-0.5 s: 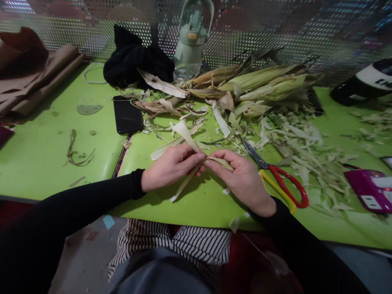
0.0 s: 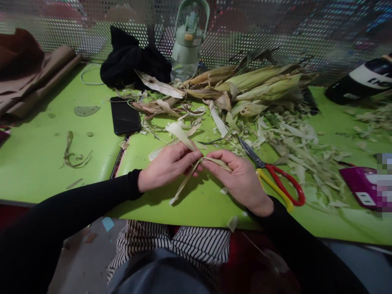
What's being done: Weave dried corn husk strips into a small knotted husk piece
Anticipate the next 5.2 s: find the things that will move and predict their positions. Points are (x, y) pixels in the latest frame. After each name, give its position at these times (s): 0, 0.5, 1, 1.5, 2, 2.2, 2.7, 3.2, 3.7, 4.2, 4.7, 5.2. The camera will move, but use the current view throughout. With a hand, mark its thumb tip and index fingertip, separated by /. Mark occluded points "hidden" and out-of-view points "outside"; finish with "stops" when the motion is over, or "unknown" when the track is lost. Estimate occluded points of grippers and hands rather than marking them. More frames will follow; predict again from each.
knotted corn husk strips: (202, 158) (201, 156) (201, 157) (197, 149) (200, 154) (201, 151) (197, 146) (201, 159) (202, 159) (196, 161) (200, 152) (201, 153)
left hand: (204, 152)/(200, 163) (204, 150)/(201, 159) (201, 159)/(205, 161) (200, 148)/(199, 147) (205, 155)/(207, 152) (203, 151)/(207, 150) (198, 146)/(200, 141) (207, 163)/(207, 159) (210, 166)/(204, 160) (197, 164)/(196, 163) (207, 155)/(199, 160) (206, 156)/(203, 162)
right hand: (201, 160)/(200, 164) (202, 158)/(203, 162) (206, 155)/(207, 157) (196, 171)/(190, 168) (195, 180)/(184, 178) (198, 175)/(188, 173) (199, 166)/(195, 160) (210, 154)/(207, 156) (210, 152)/(209, 155) (202, 163)/(203, 161) (206, 159)/(209, 148) (211, 155)/(217, 132)

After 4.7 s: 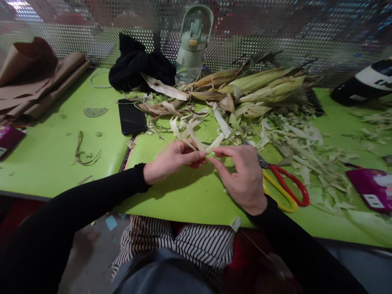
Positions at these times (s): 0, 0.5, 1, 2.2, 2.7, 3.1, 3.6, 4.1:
knotted corn husk strips: (205, 152) (205, 153) (207, 155) (204, 158) (206, 163) (206, 168) (208, 168) (211, 166)
left hand: (212, 155)/(203, 159) (210, 156)/(207, 161) (210, 156)/(207, 159) (217, 160)/(210, 177) (215, 169)/(210, 179) (215, 155)/(211, 173) (213, 178)/(217, 176) (213, 169)/(215, 174)
right hand: (210, 158)/(213, 148) (215, 154)/(221, 132) (228, 153)/(228, 152) (205, 164)/(205, 154) (208, 161)/(202, 158) (210, 164)/(207, 164) (212, 168)/(207, 167) (215, 167)/(214, 171)

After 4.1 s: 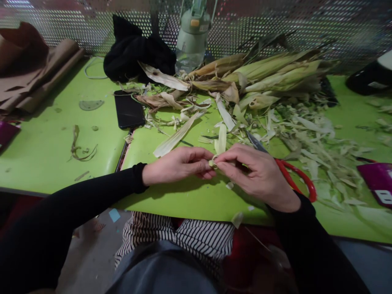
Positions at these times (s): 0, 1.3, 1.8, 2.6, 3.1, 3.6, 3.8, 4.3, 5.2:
knotted corn husk strips: (213, 161) (212, 161) (212, 158) (213, 162) (217, 163) (213, 155) (210, 155) (212, 149) (210, 160)
left hand: (215, 164)/(217, 169) (213, 168)/(214, 166) (213, 164)/(216, 157) (213, 168)/(220, 140) (212, 171)/(219, 145) (212, 171)/(215, 142) (214, 162)/(212, 155) (213, 157)/(214, 141) (219, 174)/(215, 162)
right hand: (218, 162)/(216, 166) (219, 161)/(216, 164) (210, 165)/(217, 149) (205, 169)/(206, 159) (207, 170)/(211, 164) (203, 164)/(206, 150) (206, 165)/(207, 148) (212, 160)/(216, 153) (213, 152)/(211, 149)

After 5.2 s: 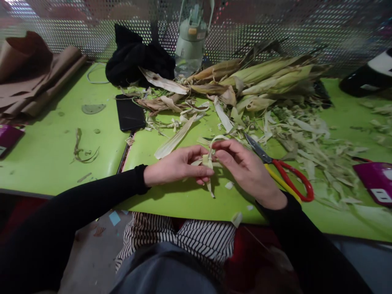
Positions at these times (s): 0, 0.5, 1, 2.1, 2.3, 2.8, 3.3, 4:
knotted corn husk strips: (209, 161) (217, 172) (203, 148) (207, 161) (209, 167) (208, 171) (201, 145) (204, 149)
left hand: (218, 173)/(214, 162) (225, 176)/(218, 184) (204, 146)/(206, 152) (212, 160)/(210, 164) (208, 165)/(211, 171) (216, 176)/(214, 185) (202, 143)/(202, 147) (212, 152)/(208, 148)
right hand: (212, 153)/(209, 150) (218, 147)/(217, 149) (219, 147)/(223, 148) (220, 145)/(220, 153) (216, 148)/(214, 143) (205, 158)/(206, 164) (203, 162)/(208, 162) (204, 162)/(207, 172)

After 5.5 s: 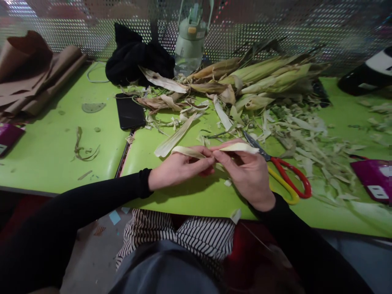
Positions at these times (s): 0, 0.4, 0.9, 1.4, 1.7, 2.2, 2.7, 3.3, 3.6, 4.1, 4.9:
knotted corn husk strips: (210, 153) (209, 164) (210, 157) (214, 167) (216, 170) (205, 147) (205, 150) (210, 155) (217, 167) (221, 177) (208, 150)
left hand: (218, 163)/(216, 165) (214, 170)/(212, 171) (211, 163)/(212, 164) (220, 172)/(209, 177) (220, 177)/(203, 183) (210, 150)/(209, 154) (218, 156)/(208, 153) (213, 156)/(214, 157) (215, 175)/(210, 169) (214, 183)/(219, 178) (210, 151)/(213, 151)
right hand: (212, 151)/(210, 153) (211, 153)/(208, 155) (211, 148)/(207, 149) (210, 150)/(212, 155) (211, 151)/(214, 156) (212, 149)/(213, 158) (209, 156)/(209, 154) (216, 150)/(209, 151) (218, 153)/(217, 158) (216, 161)/(218, 165) (211, 151)/(212, 161)

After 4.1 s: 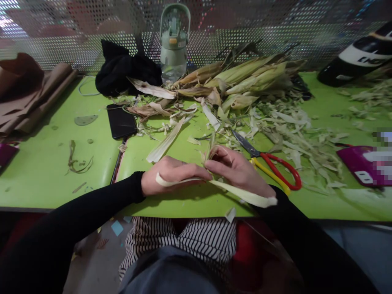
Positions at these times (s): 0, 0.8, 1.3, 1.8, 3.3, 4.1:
knotted corn husk strips: (209, 176) (196, 151) (195, 151) (203, 170) (203, 142) (192, 150)
left hand: (203, 183)/(209, 178) (198, 152)/(201, 152) (199, 155)/(199, 155) (207, 166)/(203, 168) (191, 163)/(213, 140) (197, 152)/(197, 151)
right hand: (202, 162)/(206, 165) (198, 152)/(202, 161) (202, 150)/(202, 156) (199, 152)/(204, 162) (191, 159)/(195, 156) (197, 157)/(198, 157)

